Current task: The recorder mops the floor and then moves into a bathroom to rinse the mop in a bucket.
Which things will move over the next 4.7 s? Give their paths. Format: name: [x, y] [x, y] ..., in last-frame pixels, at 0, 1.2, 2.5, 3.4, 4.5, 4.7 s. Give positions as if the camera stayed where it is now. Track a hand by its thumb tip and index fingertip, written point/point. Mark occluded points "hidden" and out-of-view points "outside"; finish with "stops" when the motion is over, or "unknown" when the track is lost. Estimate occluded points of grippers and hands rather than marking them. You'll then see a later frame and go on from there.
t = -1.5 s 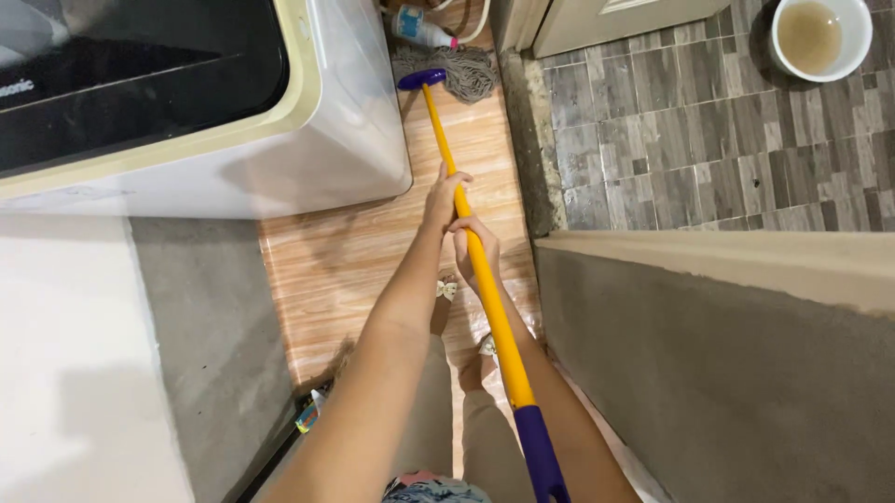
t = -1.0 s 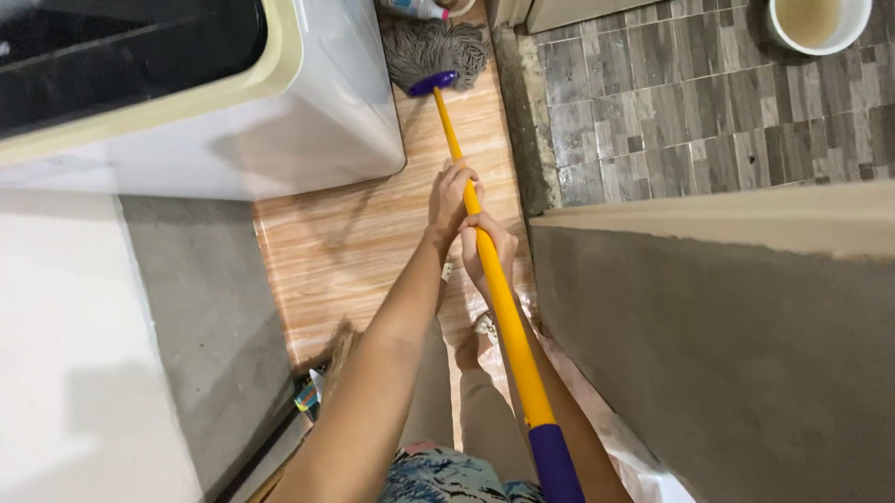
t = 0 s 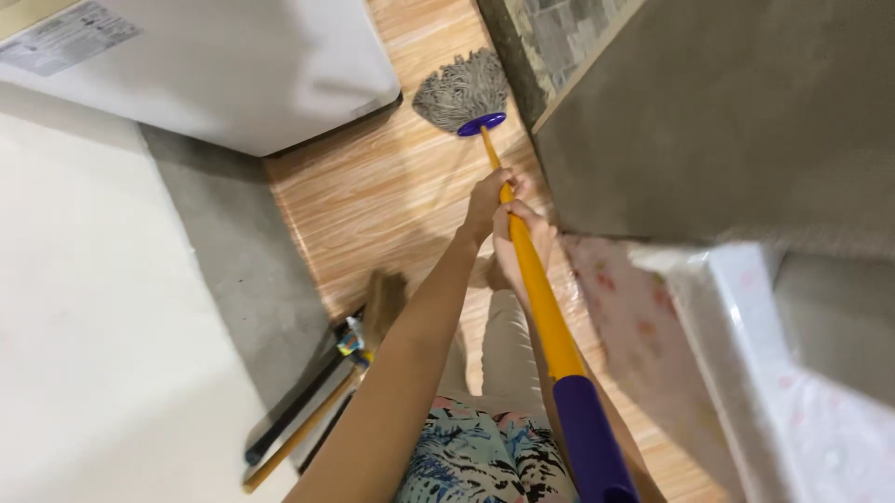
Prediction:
string mop with yellow and purple handle: [513, 214] [465, 296] outside outside outside outside
left hand: [521, 182]/[514, 181] [463, 272]/[457, 252] outside outside outside outside
right hand: [505, 207]/[505, 204] [456, 314]/[451, 309] outside outside outside outside

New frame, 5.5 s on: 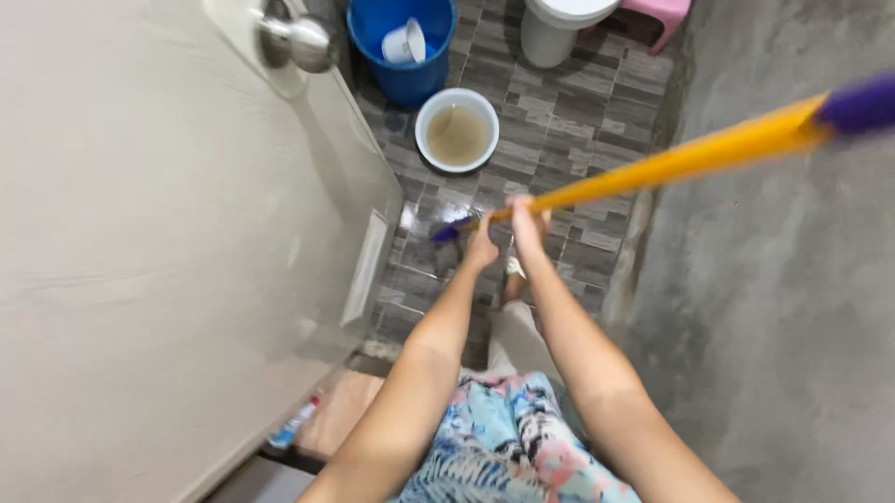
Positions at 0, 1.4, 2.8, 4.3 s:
string mop with yellow and purple handle: [515, 211] [490, 115] [517, 120] [522, 92]
left hand: [499, 249]/[495, 213] [473, 127]/[473, 126] [475, 124]/[489, 124] [500, 124]/[498, 108]
right hand: [515, 206]/[511, 209] [491, 94]/[493, 89] [520, 97]/[514, 99] [521, 66]/[530, 55]

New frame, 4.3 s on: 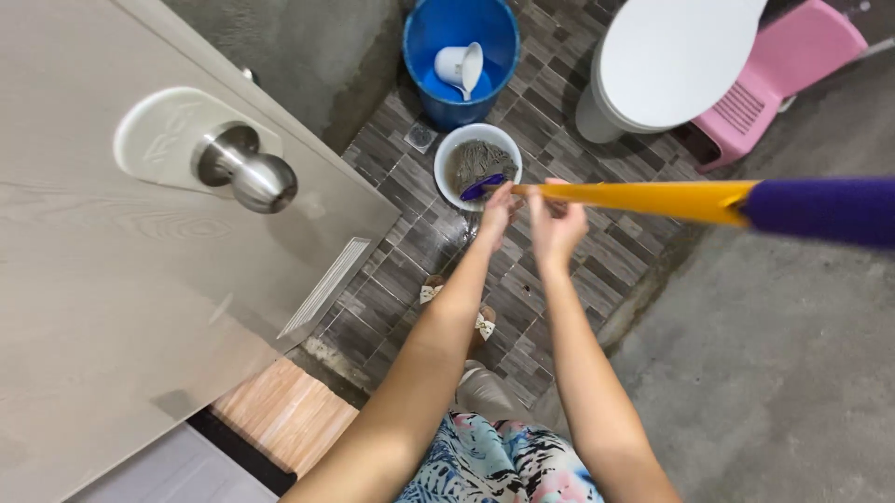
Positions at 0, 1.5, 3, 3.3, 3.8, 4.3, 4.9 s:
string mop with yellow and purple handle: [537, 191] [554, 261] [505, 258] [523, 247] [523, 245] stops
left hand: [511, 200]/[516, 181] [537, 217]/[535, 215] [493, 239]/[493, 223] [492, 244]/[494, 223] [502, 223]/[508, 219] [511, 210]/[506, 201] [502, 216]/[494, 207]
right hand: [535, 187]/[548, 180] [561, 276]/[554, 277] [505, 265]/[498, 266] [524, 256]/[517, 257] [522, 250]/[516, 254] stops

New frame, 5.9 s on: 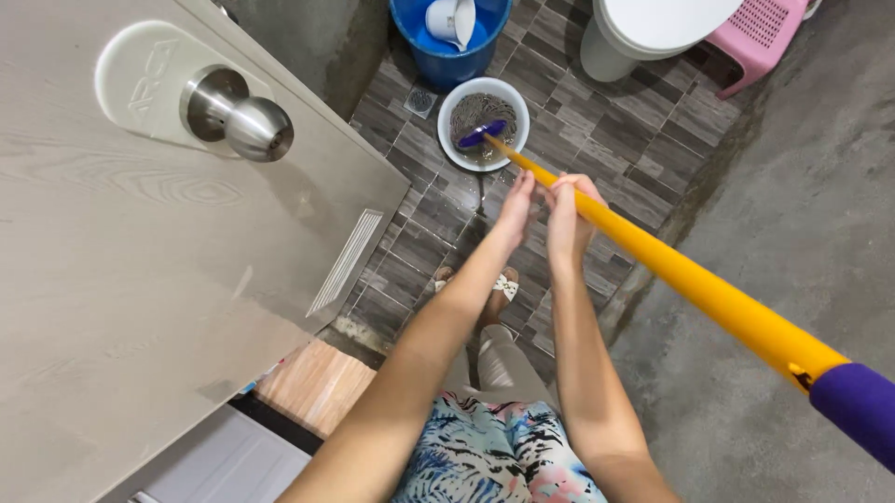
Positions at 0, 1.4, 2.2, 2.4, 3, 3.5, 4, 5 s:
string mop with yellow and purple handle: [557, 186] [541, 193] [532, 157] [579, 149] [560, 187] [544, 167] [552, 184] [546, 200]
left hand: [528, 174]/[532, 168] [520, 178]/[513, 176] [512, 153]/[521, 158] [538, 151]/[546, 144] [546, 163]/[554, 165] [521, 153]/[523, 148] [535, 168]/[544, 167] [543, 184]/[544, 186]
right hand: [562, 183]/[554, 189] [548, 191]/[540, 197] [536, 160]/[529, 163] [584, 144]/[580, 147] [562, 187]/[556, 191] [544, 166]/[539, 172] [557, 182]/[551, 190] [546, 204]/[540, 207]

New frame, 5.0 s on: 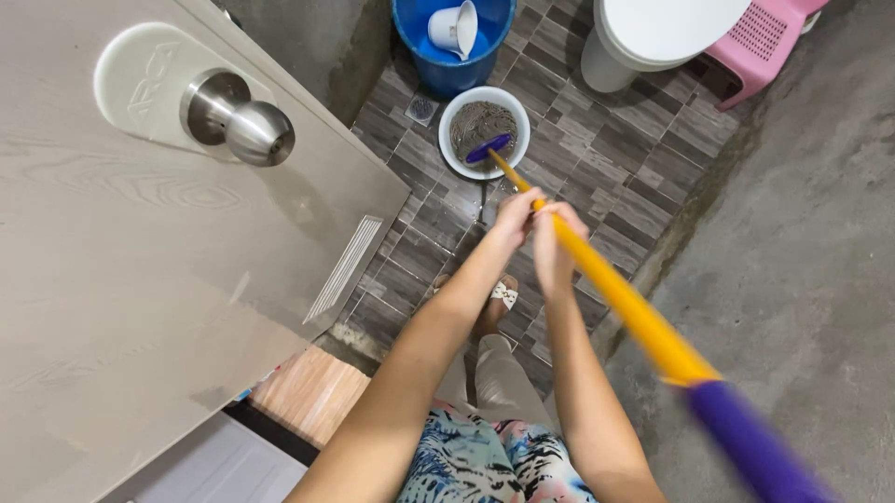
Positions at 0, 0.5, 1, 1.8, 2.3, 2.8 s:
string mop with yellow and purple handle: [543, 208] [528, 197] [490, 183] [462, 150] [438, 213] [443, 243]
left hand: [540, 192]/[540, 194] [518, 211]/[509, 186] [490, 184]/[486, 165] [461, 149]/[458, 135] [471, 157]/[460, 159] [476, 162]/[468, 159]
right hand: [542, 212]/[536, 216] [524, 197]/[522, 199] [475, 175]/[477, 159] [468, 155]/[453, 126] [489, 155]/[483, 145] [497, 165]/[494, 158]

